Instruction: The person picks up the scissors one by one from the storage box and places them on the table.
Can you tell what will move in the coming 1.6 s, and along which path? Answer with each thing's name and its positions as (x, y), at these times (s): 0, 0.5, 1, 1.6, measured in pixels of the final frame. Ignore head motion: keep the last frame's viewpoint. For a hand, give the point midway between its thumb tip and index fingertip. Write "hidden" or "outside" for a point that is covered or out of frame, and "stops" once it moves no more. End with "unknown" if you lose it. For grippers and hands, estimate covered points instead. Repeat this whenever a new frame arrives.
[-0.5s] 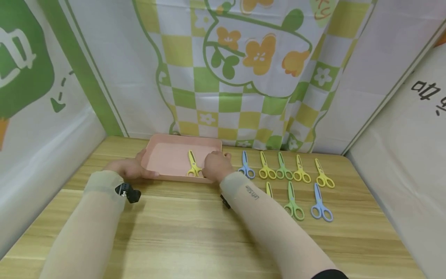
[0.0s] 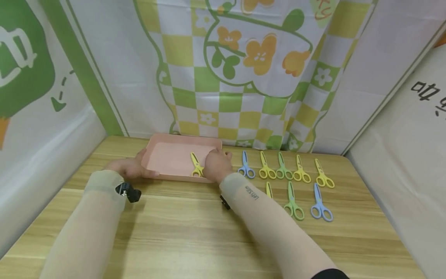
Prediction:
yellow scissors: (197, 165) (200, 163) (212, 164) (235, 184)
right hand: (204, 170) (206, 168) (218, 172) (243, 192)

